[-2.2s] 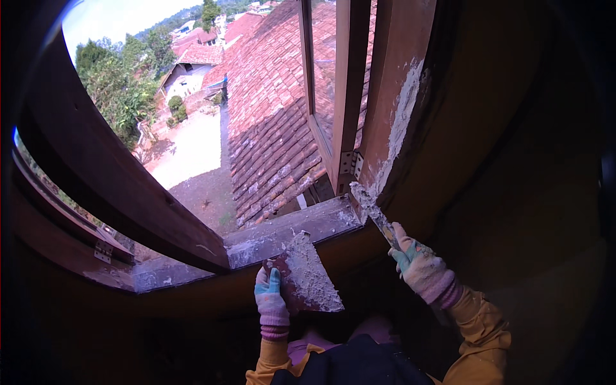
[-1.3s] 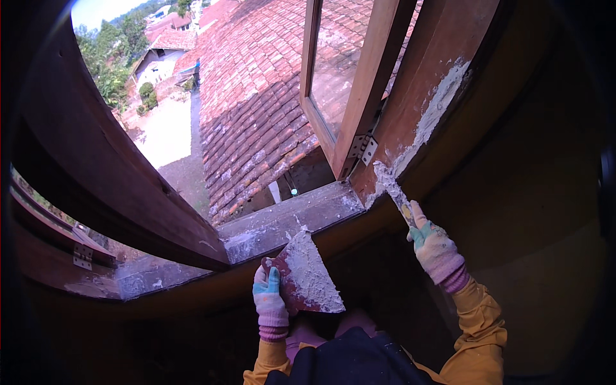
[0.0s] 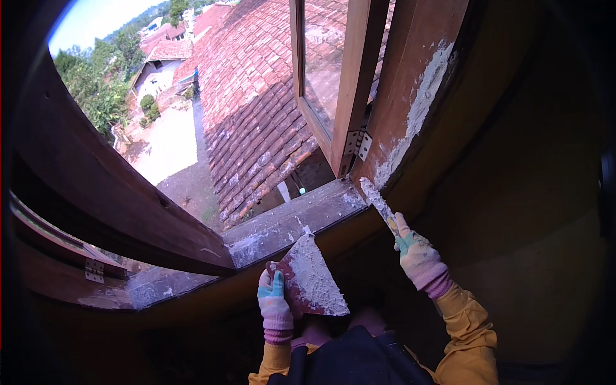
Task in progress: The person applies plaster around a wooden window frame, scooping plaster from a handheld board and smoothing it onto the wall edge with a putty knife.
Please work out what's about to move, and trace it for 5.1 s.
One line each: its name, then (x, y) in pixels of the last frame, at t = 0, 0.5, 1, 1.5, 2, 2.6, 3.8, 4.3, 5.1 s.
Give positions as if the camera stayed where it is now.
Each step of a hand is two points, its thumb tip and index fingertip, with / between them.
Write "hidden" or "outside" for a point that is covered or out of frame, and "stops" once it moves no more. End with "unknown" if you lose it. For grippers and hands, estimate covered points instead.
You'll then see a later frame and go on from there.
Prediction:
red plaster board: (309, 280) (304, 278) (307, 276) (337, 291) (356, 303) (358, 306) (323, 308) (323, 305) (328, 295)
long narrow putty knife: (393, 223) (385, 231) (407, 218) (407, 172) (385, 182) (387, 186) (383, 211) (385, 211) (404, 235)
left hand: (279, 273)/(275, 264) (273, 274)/(272, 265) (276, 274)/(275, 267) (313, 305)/(307, 297) (336, 322)/(328, 317) (339, 326)/(327, 323) (298, 326)/(293, 316) (296, 321)/(291, 312) (300, 305)/(295, 298)
right hand: (400, 244)/(401, 215) (389, 246)/(392, 222) (424, 229)/(415, 209) (437, 165)/(439, 162) (409, 174)/(420, 177) (402, 190)/(398, 184) (379, 205)/(368, 189) (387, 211)/(376, 194) (403, 242)/(396, 220)

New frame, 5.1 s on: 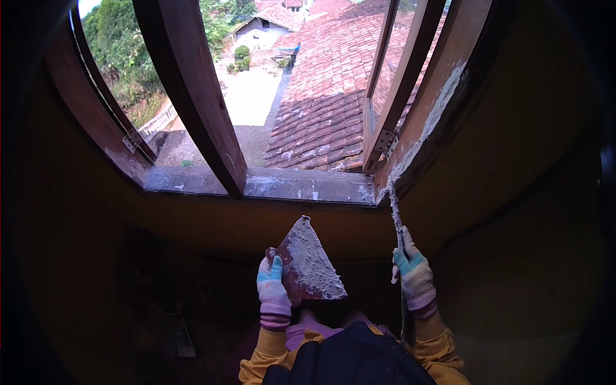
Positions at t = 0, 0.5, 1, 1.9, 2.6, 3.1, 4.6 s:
red plaster board: (307, 264) (357, 222) (347, 235) (342, 236) (341, 232) (340, 235) (327, 227)
long narrow putty knife: (400, 245) (398, 236) (400, 249) (412, 247) (417, 246) (403, 258) (354, 263)
left hand: (278, 255)/(279, 249) (333, 207)/(331, 203) (334, 207)/(331, 200) (328, 209)/(331, 204) (322, 210)/(322, 204) (320, 212)/(319, 207) (320, 219)/(309, 211)
right hand: (396, 249)/(400, 229) (399, 258)/(409, 228) (413, 268)/(410, 242) (420, 264)/(417, 239) (426, 261)/(425, 237) (414, 276)/(415, 252) (356, 285)/(365, 265)

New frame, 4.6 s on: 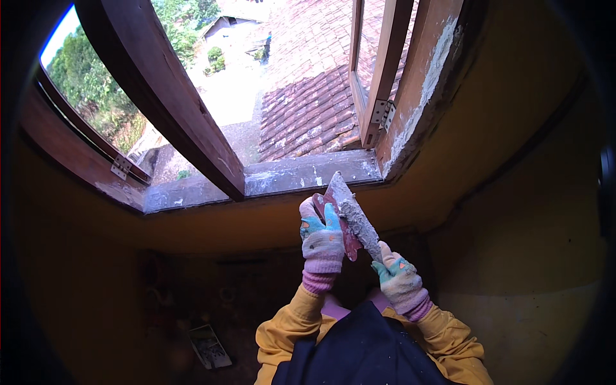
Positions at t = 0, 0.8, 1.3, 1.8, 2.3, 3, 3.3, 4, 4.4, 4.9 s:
red plaster board: (337, 212) (347, 223) (348, 214) (349, 192) (356, 179) (360, 173) stops
long narrow putty knife: (371, 244) (404, 236) (396, 247) (406, 219) (401, 212) (399, 220) (400, 220) (399, 219) (400, 218) (403, 215)
left hand: (328, 206)/(315, 200) (324, 199)/(318, 190) (324, 196)/(314, 186) (321, 179)/(312, 173) (328, 166)/(322, 160) (337, 160)/(330, 155) stops
right hand: (377, 265)/(383, 243) (409, 250)/(412, 233) (393, 257)/(387, 245) (406, 211)/(393, 212) (406, 202)/(390, 207) (404, 206)/(385, 215) (405, 202)/(387, 209) stops

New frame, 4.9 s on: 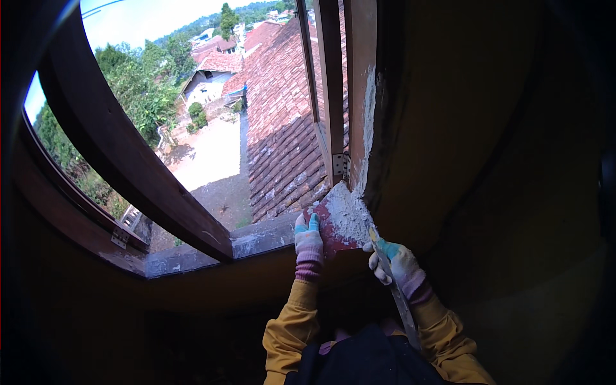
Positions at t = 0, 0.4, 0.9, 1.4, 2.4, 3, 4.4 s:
red plaster board: (340, 220) (342, 221) (345, 221) (347, 221) (350, 220) (353, 218) (362, 223)
long narrow putty knife: (381, 254) (380, 256) (381, 258) (390, 236) (414, 198) (440, 135) (397, 210)
right hand: (382, 240)/(368, 252) (380, 240)/(366, 251) (382, 243)/(368, 255) (390, 229)/(382, 221) (412, 218)/(412, 173) (459, 162)/(443, 129) (414, 231)/(404, 197)

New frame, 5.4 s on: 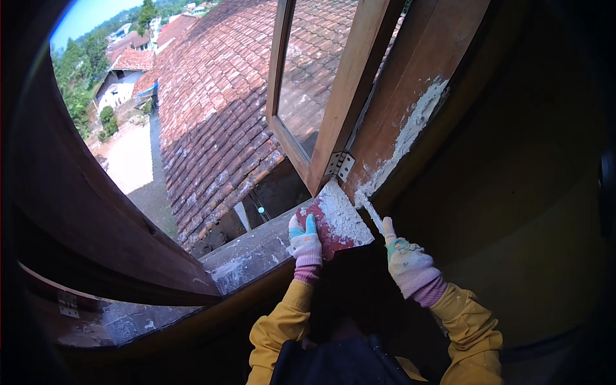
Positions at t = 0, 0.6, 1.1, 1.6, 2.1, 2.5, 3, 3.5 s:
red plaster board: (336, 220) (335, 222) (336, 222) (332, 223) (328, 234) (321, 244) (322, 253) (327, 253)
long narrow putty knife: (383, 229) (383, 226) (378, 229) (381, 239) (381, 249) (381, 258) (386, 269) (403, 269)
left hand: (310, 217)/(300, 214) (311, 218)/(300, 214) (310, 219)/(300, 215) (307, 219)/(298, 215) (298, 225)/(293, 220) (302, 227)/(302, 226) (306, 232)/(305, 230) (311, 233)/(311, 232)
right hand: (418, 243)/(397, 220) (413, 241)/(393, 219) (405, 246)/(388, 222) (383, 257)/(383, 235) (385, 262)/(383, 240) (381, 270)/(377, 252) (393, 279)/(390, 271) (407, 279)/(406, 262)

